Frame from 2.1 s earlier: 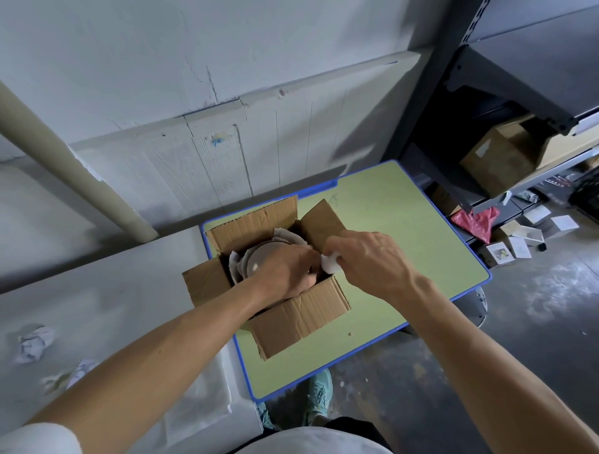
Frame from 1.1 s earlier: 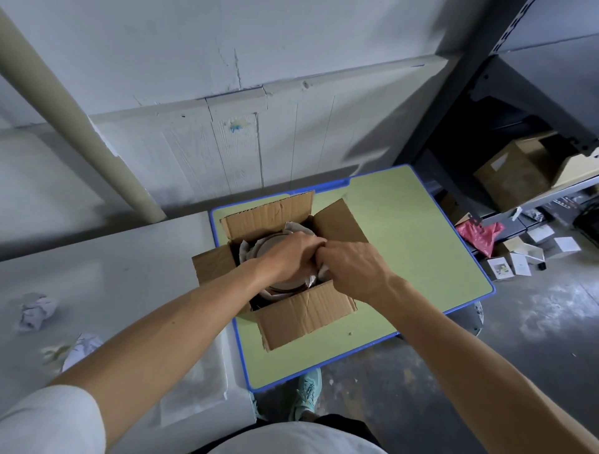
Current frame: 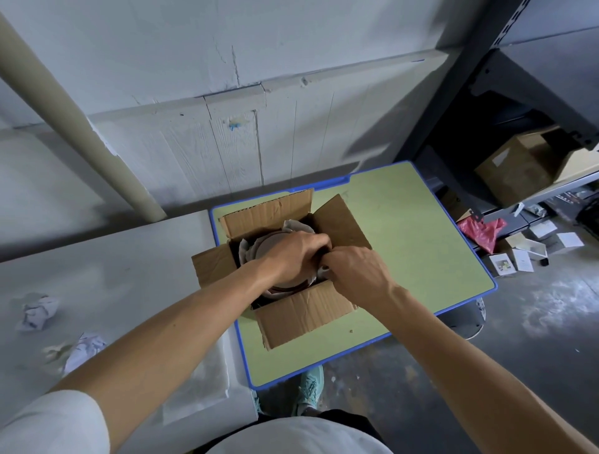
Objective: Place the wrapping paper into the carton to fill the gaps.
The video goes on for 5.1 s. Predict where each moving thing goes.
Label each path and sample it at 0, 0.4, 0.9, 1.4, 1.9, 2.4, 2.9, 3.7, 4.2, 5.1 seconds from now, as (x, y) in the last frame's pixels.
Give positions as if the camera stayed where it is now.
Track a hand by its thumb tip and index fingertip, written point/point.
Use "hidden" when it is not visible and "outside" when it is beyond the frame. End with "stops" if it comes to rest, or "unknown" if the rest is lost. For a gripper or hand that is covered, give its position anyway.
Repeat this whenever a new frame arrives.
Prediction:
stack of wrapped bowls: (271, 254) (271, 254) (271, 254) (271, 254) (271, 254) (271, 254) (271, 254) (271, 254) (283, 262) (278, 254)
left hand: (314, 257)/(323, 257) (316, 260)/(325, 257) (316, 258)/(333, 242) (323, 263)/(328, 245) (317, 264)/(335, 228) (318, 263)/(323, 233) (317, 257)/(321, 256) (317, 258)/(321, 252) (255, 269)/(248, 255) (245, 260)/(230, 236)
right hand: (331, 266)/(326, 264) (333, 267)/(328, 268) (337, 261)/(325, 253) (347, 269)/(329, 273) (348, 269)/(329, 270) (328, 265)/(330, 274) (345, 278)/(344, 285) (340, 276)/(337, 279) (304, 261)/(299, 237) (251, 271)/(266, 233)

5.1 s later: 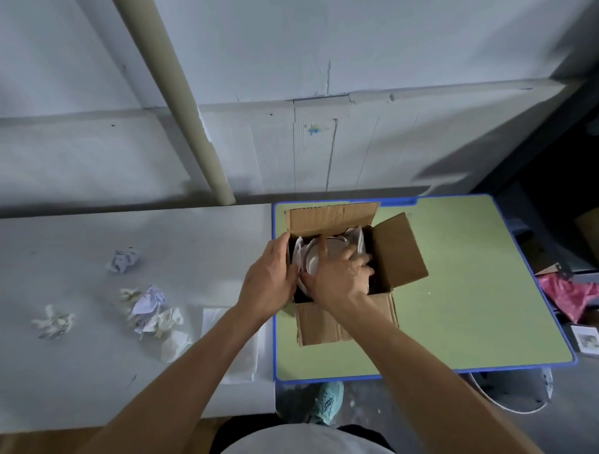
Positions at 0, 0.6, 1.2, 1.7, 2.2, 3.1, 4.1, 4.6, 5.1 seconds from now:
stack of wrapped bowls: (329, 258) (331, 261) (333, 264) (330, 267) (330, 264) (339, 268) stops
white crumpled paper ball: (175, 345) (175, 345) (175, 345) (175, 345) (175, 345) hidden (176, 329) (164, 292) (287, 251)
left hand: (299, 256)/(289, 231) (294, 257)/(295, 255) (303, 244)/(297, 245) (280, 233)/(292, 232) (296, 282)/(279, 240) (248, 260)/(245, 236) (180, 343)/(178, 329) (167, 288)/(169, 282) (266, 261)/(270, 246)
right hand: (301, 268)/(322, 236) (300, 267)/(330, 238) (321, 279)/(332, 259) (330, 272)/(326, 259) (303, 273)/(303, 246) (266, 265)/(259, 248) (196, 336)/(190, 309) (177, 297)/(178, 284) (286, 254)/(298, 242)

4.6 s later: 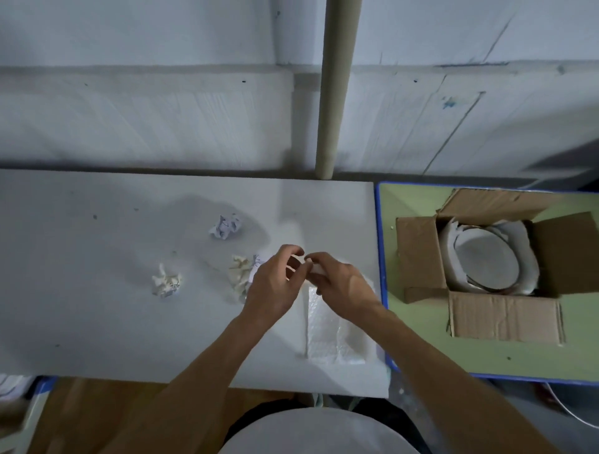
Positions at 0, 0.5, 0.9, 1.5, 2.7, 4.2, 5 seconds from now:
white crumpled paper ball: (303, 265) (480, 237) (501, 221) (478, 235) hidden hidden hidden
cream crumpled paper ball: (293, 293) (293, 293) (293, 293) (293, 293) (293, 293) (277, 293) (407, 243)
left hand: (309, 261)/(304, 255) (440, 244)/(439, 228) (479, 260)/(465, 225) (463, 267)/(462, 237) (457, 268)/(459, 256) (269, 300)/(269, 276) (405, 238)/(407, 227)
right hand: (312, 271)/(309, 258) (463, 240)/(471, 227) (480, 224)/(475, 214) (471, 229)/(443, 223) (457, 241)/(443, 241) (281, 302)/(280, 280) (412, 252)/(403, 226)

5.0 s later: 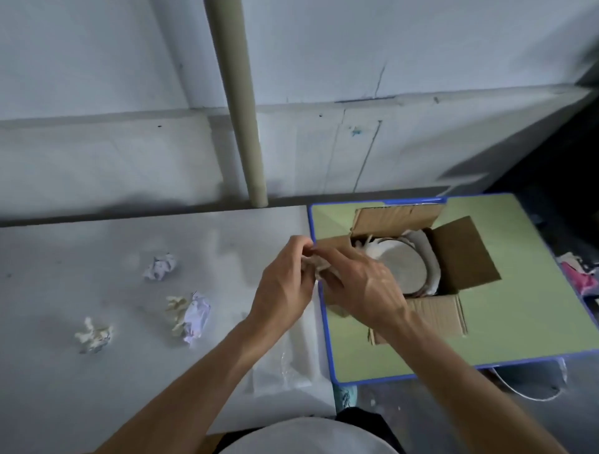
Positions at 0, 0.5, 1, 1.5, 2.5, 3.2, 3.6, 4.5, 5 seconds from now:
cream crumpled paper ball: (315, 265) (374, 240) (359, 247) (359, 249) hidden hidden (360, 246) stops
large lavender crumpled paper: (196, 316) (196, 316) (196, 316) (196, 316) (196, 316) (196, 316) (196, 316) (204, 313) (232, 292)
left hand: (314, 260)/(314, 250) (381, 280)/(369, 256) (378, 278)/(371, 265) (373, 280)/(368, 264) (375, 279)/(370, 255) (351, 278)/(348, 260) (218, 328)/(211, 308) (174, 342)/(164, 317) (212, 304)/(206, 281)
right hand: (324, 273)/(313, 249) (385, 238)/(382, 234) (368, 252)/(360, 243) (370, 248)/(364, 245) (381, 253)/(358, 250) (376, 248)/(354, 238) (272, 291)/(248, 281) (202, 321)/(203, 298) (226, 297)/(228, 271)

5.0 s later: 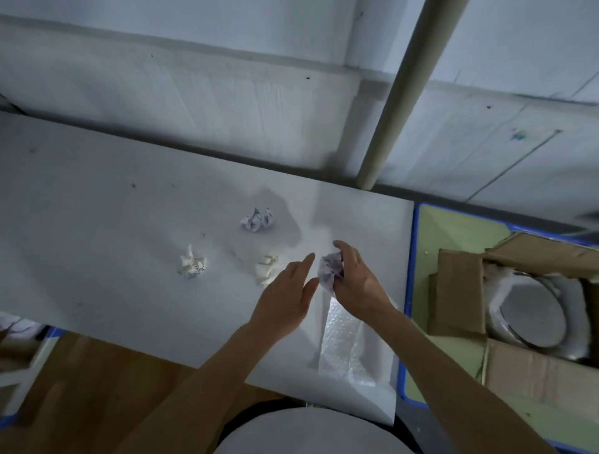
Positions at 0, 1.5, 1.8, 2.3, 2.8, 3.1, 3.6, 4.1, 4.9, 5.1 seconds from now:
large lavender crumpled paper: (330, 270) (498, 294) (528, 299) (565, 312) (531, 326) (507, 318) (498, 327) stops
left hand: (315, 277)/(310, 251) (498, 314)/(504, 271) (531, 319)/(535, 288) (500, 319)/(500, 305) (486, 297)/(509, 305) (485, 294)/(500, 301) (485, 297)/(506, 306) (481, 298)/(503, 308) (482, 288)/(507, 288) (492, 322)/(507, 301)
right hand: (325, 273)/(332, 247) (491, 285)/(497, 276) (520, 291)/(526, 288) (555, 306)/(563, 298) (525, 320)/(535, 317) (504, 312)/(514, 312) (503, 327)/(502, 317) (503, 342)/(485, 329) (539, 331)/(521, 314) (516, 334)/(504, 329)

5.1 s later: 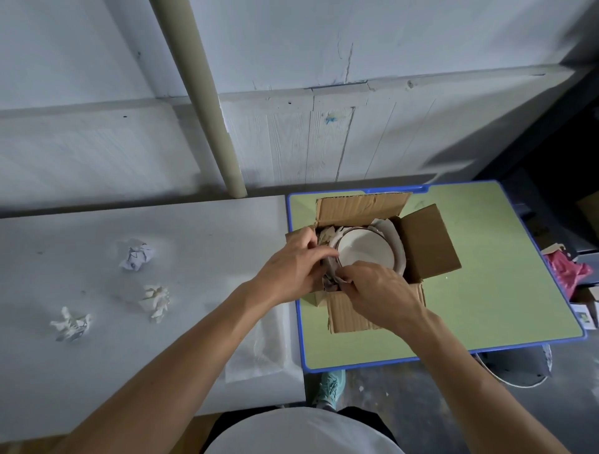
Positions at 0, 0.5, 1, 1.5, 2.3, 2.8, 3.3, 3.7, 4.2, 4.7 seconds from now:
small cream crumpled paper: (156, 301) (156, 301) (156, 301) (156, 301) (175, 296) (214, 283) (216, 279) (244, 260) (364, 241) (425, 244)
small lavender paper ball: (138, 256) (138, 256) (138, 256) (138, 256) (138, 256) (139, 255) (184, 286) (215, 262) (310, 244) hidden
left hand: (328, 277)/(336, 256) (305, 252)/(312, 240) (189, 280)/(193, 263) (141, 323)/(120, 292) (158, 302)/(162, 310) (144, 279)/(136, 255) (180, 287)/(177, 281) (220, 257)/(213, 254) (325, 243)/(317, 238) (393, 239)/(406, 218)
right hand: (342, 280)/(338, 279) (343, 258)/(333, 258) (225, 280)/(215, 264) (158, 314)/(140, 279) (179, 297)/(156, 298) (204, 287)/(202, 284) (214, 278)/(216, 270) (246, 262)/(238, 239) (358, 248)/(364, 235) (434, 251)/(425, 231)

